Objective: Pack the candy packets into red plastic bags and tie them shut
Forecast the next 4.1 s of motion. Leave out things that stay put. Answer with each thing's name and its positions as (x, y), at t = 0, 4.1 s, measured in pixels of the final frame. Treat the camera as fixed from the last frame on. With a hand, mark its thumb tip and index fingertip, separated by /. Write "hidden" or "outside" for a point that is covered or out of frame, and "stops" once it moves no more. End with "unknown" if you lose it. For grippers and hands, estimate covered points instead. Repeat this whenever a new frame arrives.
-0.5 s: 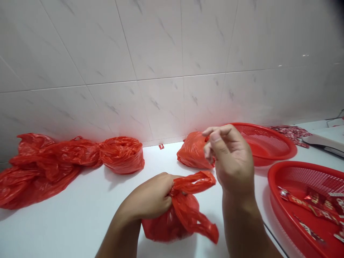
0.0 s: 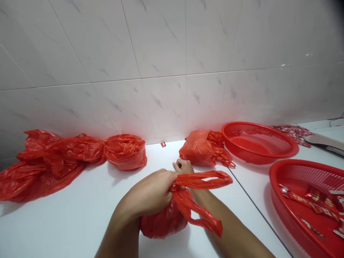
red plastic bag: (168, 214) (172, 206)
left hand: (173, 193)/(174, 199) (164, 189)/(163, 197)
right hand: (174, 160)/(181, 167) (183, 204)/(176, 185)

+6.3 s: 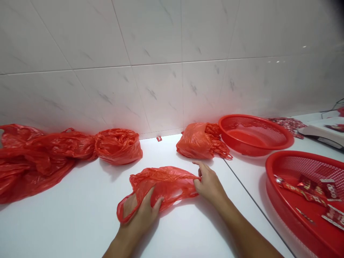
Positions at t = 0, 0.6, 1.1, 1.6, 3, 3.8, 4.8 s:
red plastic bag: (162, 188) (168, 189) (167, 189) (169, 188) (177, 194) (176, 207) (177, 198)
left hand: (152, 194)/(151, 185) (162, 206)/(161, 183) (165, 211)/(157, 184) (169, 213)/(156, 182) (164, 199)/(166, 193) (170, 237)/(170, 187) (167, 205)/(167, 195)
right hand: (199, 181)/(192, 163) (174, 208)/(162, 199) (192, 201)/(181, 177) (192, 181)/(185, 169) (186, 192)/(193, 201) (193, 229)/(180, 181) (191, 217)/(184, 182)

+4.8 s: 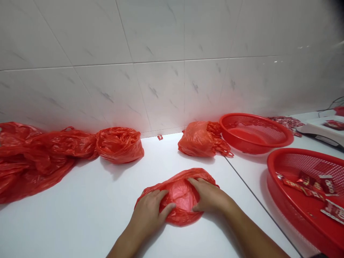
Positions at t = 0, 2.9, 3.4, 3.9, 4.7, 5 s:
handful of red candy packets: (313, 191) hidden hidden hidden (187, 188) (185, 190)
left hand: (171, 202)/(170, 192) (170, 199)/(169, 188) (169, 200)/(169, 189) (168, 204)/(169, 192) (168, 196)/(169, 187) (171, 196)/(173, 201)

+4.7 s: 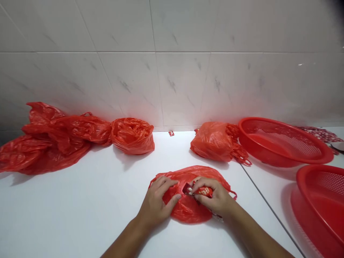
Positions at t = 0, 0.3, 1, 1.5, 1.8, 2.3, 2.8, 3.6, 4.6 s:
red plastic bag: (188, 196) (195, 202) (184, 199) (181, 189) (187, 195) (191, 186) (188, 195) stops
handful of red candy packets: (201, 191) (198, 193) (211, 191) (205, 193) (217, 182) (195, 196) (205, 189) (201, 195) (201, 186)
left hand: (178, 195)/(179, 186) (181, 195)/(183, 201) (177, 196)/(180, 195) (189, 217)/(200, 217) (180, 199)/(188, 198) (183, 202)/(191, 197) (172, 197)/(182, 199) (181, 196)/(184, 187) (176, 194)/(176, 193)
right hand: (196, 198)/(191, 196) (194, 199)/(188, 197) (211, 173)/(208, 176) (213, 172)/(207, 178) (223, 167)/(222, 172) (197, 179)/(192, 189) (208, 172)/(205, 179) (200, 176)/(198, 184) (197, 180)/(198, 180)

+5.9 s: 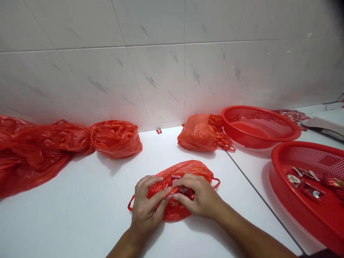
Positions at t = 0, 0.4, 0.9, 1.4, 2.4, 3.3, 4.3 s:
handful of red candy packets: (183, 191) (183, 187) (180, 197) (188, 184) (180, 191) stops
left hand: (164, 193)/(172, 190) (159, 189)/(164, 181) (170, 198)/(177, 191) (160, 189)/(163, 188) (160, 186)/(159, 177) (158, 185)/(157, 176) (138, 201)/(126, 209)
right hand: (176, 196)/(171, 191) (184, 188)/(184, 191) (177, 212)/(167, 177) (192, 165)/(187, 165) (194, 186)/(181, 168) (188, 179)/(185, 167) unknown

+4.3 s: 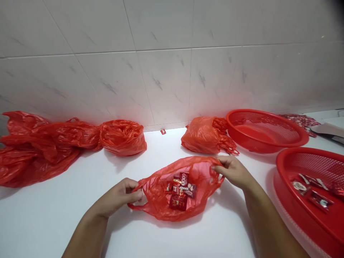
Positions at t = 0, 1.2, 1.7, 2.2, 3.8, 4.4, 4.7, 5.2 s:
red plastic bag: (176, 191) (168, 188) (165, 188) (164, 187) (176, 189) (185, 195) (186, 194) (186, 200)
handful of red candy packets: (181, 191) (173, 189) (172, 189) (169, 184) (182, 188) hidden hidden hidden
left hand: (142, 196)/(131, 204) (130, 174)/(131, 169) (117, 168)/(119, 166) (135, 170)/(134, 172) (173, 217)/(169, 179) (172, 173)/(171, 171) (172, 174)/(170, 173) (179, 178)/(174, 182)

